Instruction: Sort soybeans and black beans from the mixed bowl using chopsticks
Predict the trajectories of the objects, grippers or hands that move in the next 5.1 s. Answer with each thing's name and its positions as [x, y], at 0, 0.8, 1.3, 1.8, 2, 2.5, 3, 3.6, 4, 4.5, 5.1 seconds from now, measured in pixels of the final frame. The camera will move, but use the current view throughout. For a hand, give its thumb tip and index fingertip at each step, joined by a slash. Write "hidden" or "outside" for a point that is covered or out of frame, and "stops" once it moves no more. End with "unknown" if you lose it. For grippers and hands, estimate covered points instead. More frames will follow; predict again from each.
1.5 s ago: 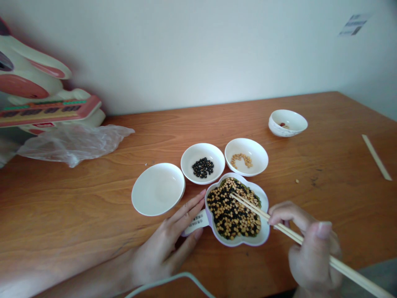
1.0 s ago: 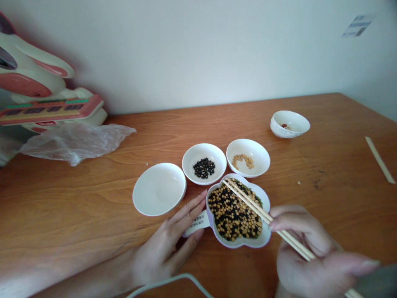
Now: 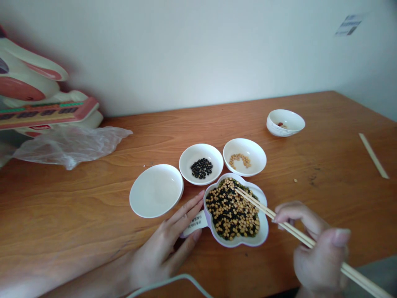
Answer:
pair of wooden chopsticks: [299, 236] [293, 235] [293, 236] [260, 230] [269, 231] [298, 238] [291, 236] stops
right hand: [344, 237]/[279, 227] [317, 227]/[266, 224] [346, 247]/[274, 228] [299, 240]/[242, 219] [310, 240]/[250, 219] [346, 246]/[274, 229] [312, 227]/[266, 226] [313, 228]/[265, 225] [305, 225]/[265, 224] [300, 221]/[265, 229] [297, 218]/[265, 223]

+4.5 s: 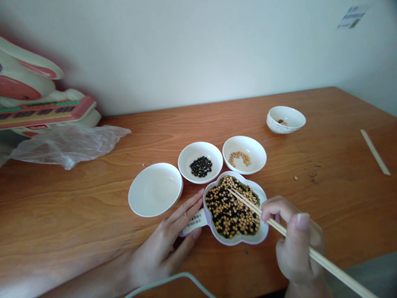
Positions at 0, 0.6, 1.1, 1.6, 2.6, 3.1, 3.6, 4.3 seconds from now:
pair of wooden chopsticks: [287, 233] [289, 234] [288, 234] [291, 235] [287, 234] [284, 232] [291, 236] [303, 225]
right hand: [300, 219]/[265, 227] [298, 216]/[265, 222] [297, 220]/[264, 223] [300, 219]/[267, 221] [298, 218]/[264, 222] [290, 217]/[259, 219] [318, 232]/[269, 226] [355, 235]/[286, 213]

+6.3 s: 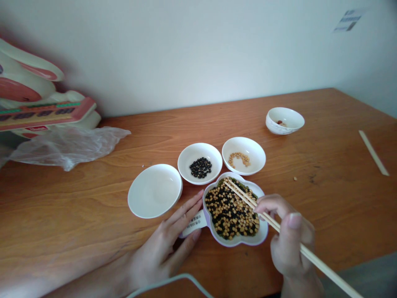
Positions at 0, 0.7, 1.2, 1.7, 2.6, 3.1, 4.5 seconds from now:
pair of wooden chopsticks: [281, 230] [288, 231] [297, 226] [297, 228] [280, 236] [279, 235] [284, 239]
right hand: [292, 218]/[258, 216] [327, 235]/[270, 221] [331, 225]/[278, 211] [337, 231]/[279, 215] [314, 237]/[259, 228] [298, 229]/[255, 227] [325, 246]/[262, 232]

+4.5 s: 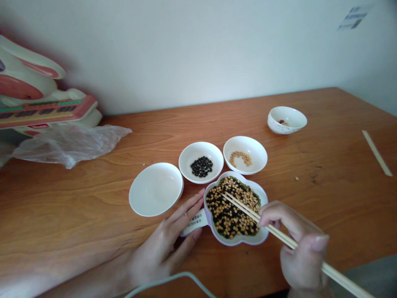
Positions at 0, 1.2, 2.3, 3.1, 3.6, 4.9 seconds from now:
pair of wooden chopsticks: [286, 239] [289, 240] [294, 229] [298, 220] [314, 175] [308, 202]
left hand: [197, 232]/[208, 198] [196, 232]/[206, 197] [199, 225]/[205, 208] [196, 222]/[200, 229] [196, 219]/[197, 231] [197, 224]/[200, 235]
right hand: [329, 247]/[263, 231] [384, 247]/[300, 253] [327, 229]/[286, 228] [338, 229]/[277, 220] [313, 158]/[288, 176] [286, 206]/[306, 217]

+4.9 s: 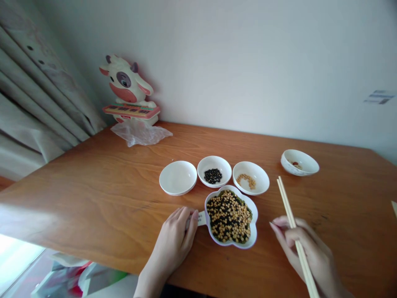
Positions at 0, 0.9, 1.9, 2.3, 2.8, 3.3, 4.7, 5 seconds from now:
pair of wooden chopsticks: [296, 237] [303, 221] [302, 222] [304, 223] [300, 220] [290, 218] [284, 220] [279, 224]
right hand: [276, 234]/[291, 249] [295, 204]/[282, 216] [301, 206]/[280, 223] [302, 205]/[281, 226] [311, 203]/[281, 225] [297, 201]/[275, 223] [297, 210]/[266, 220] [275, 216]/[262, 222]

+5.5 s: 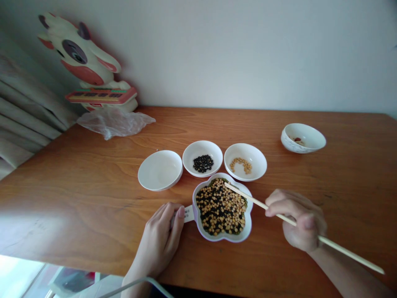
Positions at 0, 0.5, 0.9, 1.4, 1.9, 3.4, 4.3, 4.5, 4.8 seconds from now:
pair of wooden chopsticks: [292, 223] [298, 218] [273, 216] [276, 218] [283, 227] [274, 202] [272, 200] stops
right hand: [303, 217]/[268, 218] [305, 208]/[271, 210] [273, 210]/[254, 212] [270, 211]/[255, 213] [282, 223]/[258, 218] [287, 181]/[259, 202] [285, 179]/[258, 200] stops

